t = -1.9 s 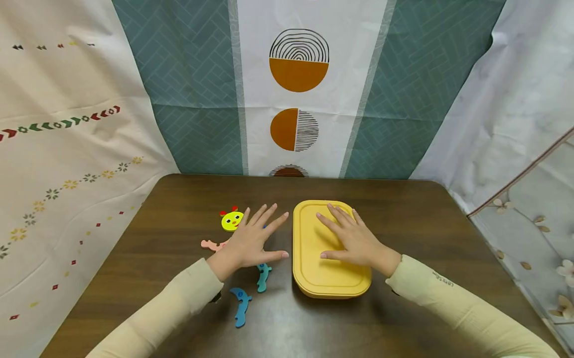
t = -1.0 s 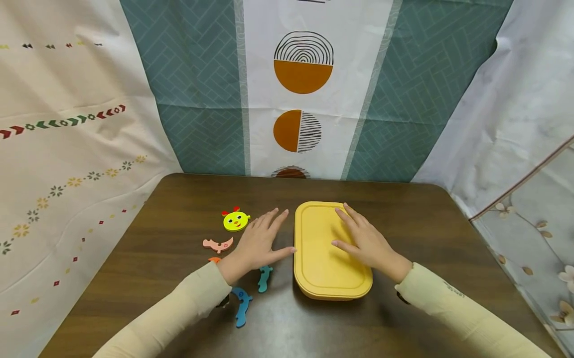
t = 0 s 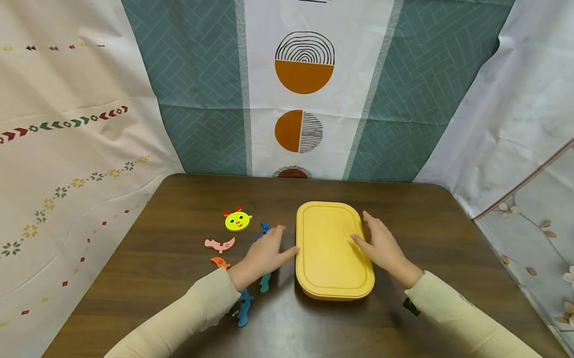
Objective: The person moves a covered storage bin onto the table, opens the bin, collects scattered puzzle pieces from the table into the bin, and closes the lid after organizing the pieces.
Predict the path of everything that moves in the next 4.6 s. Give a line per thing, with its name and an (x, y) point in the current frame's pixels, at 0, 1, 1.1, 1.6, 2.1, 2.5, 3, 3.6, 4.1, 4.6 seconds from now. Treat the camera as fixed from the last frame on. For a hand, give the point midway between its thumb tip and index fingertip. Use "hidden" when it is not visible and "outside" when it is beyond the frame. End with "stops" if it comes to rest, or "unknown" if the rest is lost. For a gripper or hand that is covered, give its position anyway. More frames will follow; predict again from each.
yellow plastic bin lid: (333, 248) (333, 247) (333, 247) (330, 247) (327, 247) (327, 245) (327, 243) (326, 240) (325, 235) (331, 231)
left hand: (289, 239) (295, 253) (295, 254) (295, 255) (293, 254) (292, 253) (292, 251) (293, 245) (293, 235) (299, 227)
right hand: (356, 224) (358, 242) (358, 242) (356, 243) (353, 243) (353, 242) (352, 240) (353, 238) (353, 234) (359, 233)

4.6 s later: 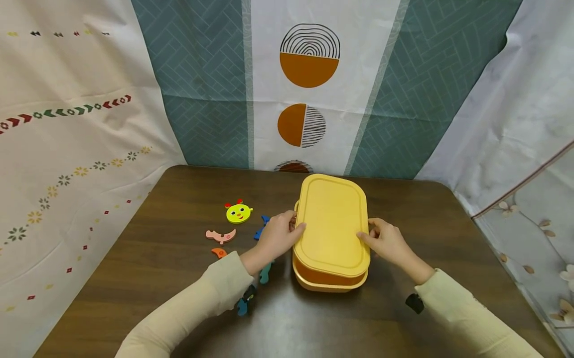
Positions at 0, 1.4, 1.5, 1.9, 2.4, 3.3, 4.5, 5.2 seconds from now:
yellow plastic bin lid: (332, 225) (358, 228) (362, 229) (370, 228) (386, 234) (408, 247) (418, 260) (413, 270)
left hand: (300, 221) (326, 227) (327, 227) (338, 231) (357, 237) (384, 251) (402, 266) (390, 274)
right hand: (360, 228) (387, 236) (388, 236) (397, 234) (414, 236) (438, 246) (448, 258) (442, 266)

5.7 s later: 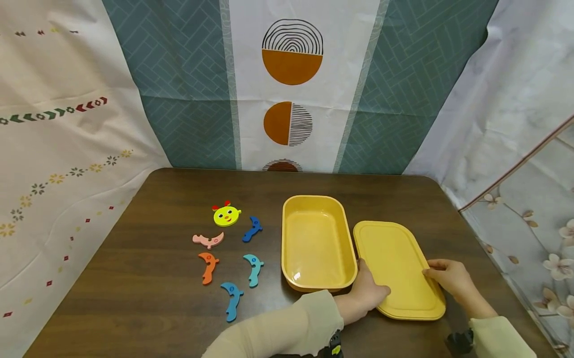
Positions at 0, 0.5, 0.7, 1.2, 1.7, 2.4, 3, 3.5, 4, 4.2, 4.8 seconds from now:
left hand: (373, 274) (371, 274) (371, 273) (376, 268) (379, 255) (358, 234) (336, 223) (311, 212) (293, 207) (284, 207) (270, 212)
right hand: (426, 267) (423, 269) (422, 268) (422, 269) (423, 265) (420, 254) (402, 246) (381, 246) (362, 247) (356, 250) (347, 258)

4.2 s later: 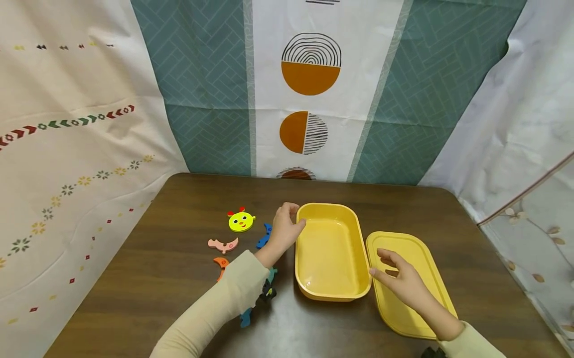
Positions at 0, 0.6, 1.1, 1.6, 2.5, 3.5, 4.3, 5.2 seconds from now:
dark blue curved puzzle piece: (266, 236) hidden hidden (269, 233) (268, 234) (271, 233) (284, 222) (308, 221)
left hand: (300, 214) (285, 218) (278, 225) (271, 232) (265, 240) (266, 241) (280, 227) (304, 227)
right hand: (372, 259) (362, 267) (357, 273) stops

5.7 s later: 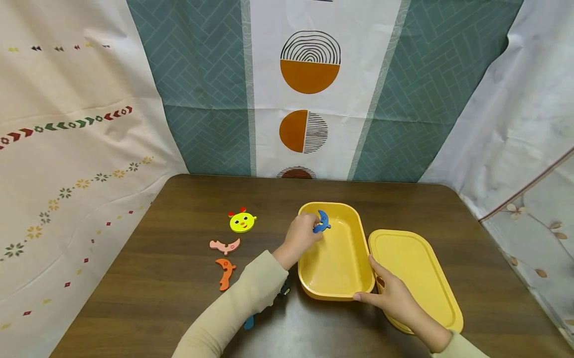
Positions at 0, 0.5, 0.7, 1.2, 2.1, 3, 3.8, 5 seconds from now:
dark blue curved puzzle piece: (322, 225) (332, 230) (334, 233) (335, 235) (328, 239) stops
left hand: (317, 230) (327, 237) (330, 239) (330, 242) (323, 246) (332, 236) (314, 213) (255, 212)

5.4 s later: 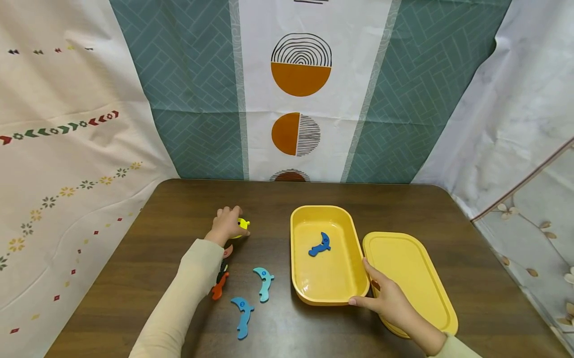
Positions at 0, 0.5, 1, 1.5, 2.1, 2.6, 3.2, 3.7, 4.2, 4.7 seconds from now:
yellow smiling face puzzle piece: (239, 226) (240, 226) (239, 226) (242, 226) (249, 220) (260, 215) (277, 216) (294, 218) (311, 221) (318, 226)
left hand: (242, 224) (240, 226) (239, 227) (242, 227) (248, 221) (259, 216) (276, 217) (293, 220) (311, 222) (319, 228)

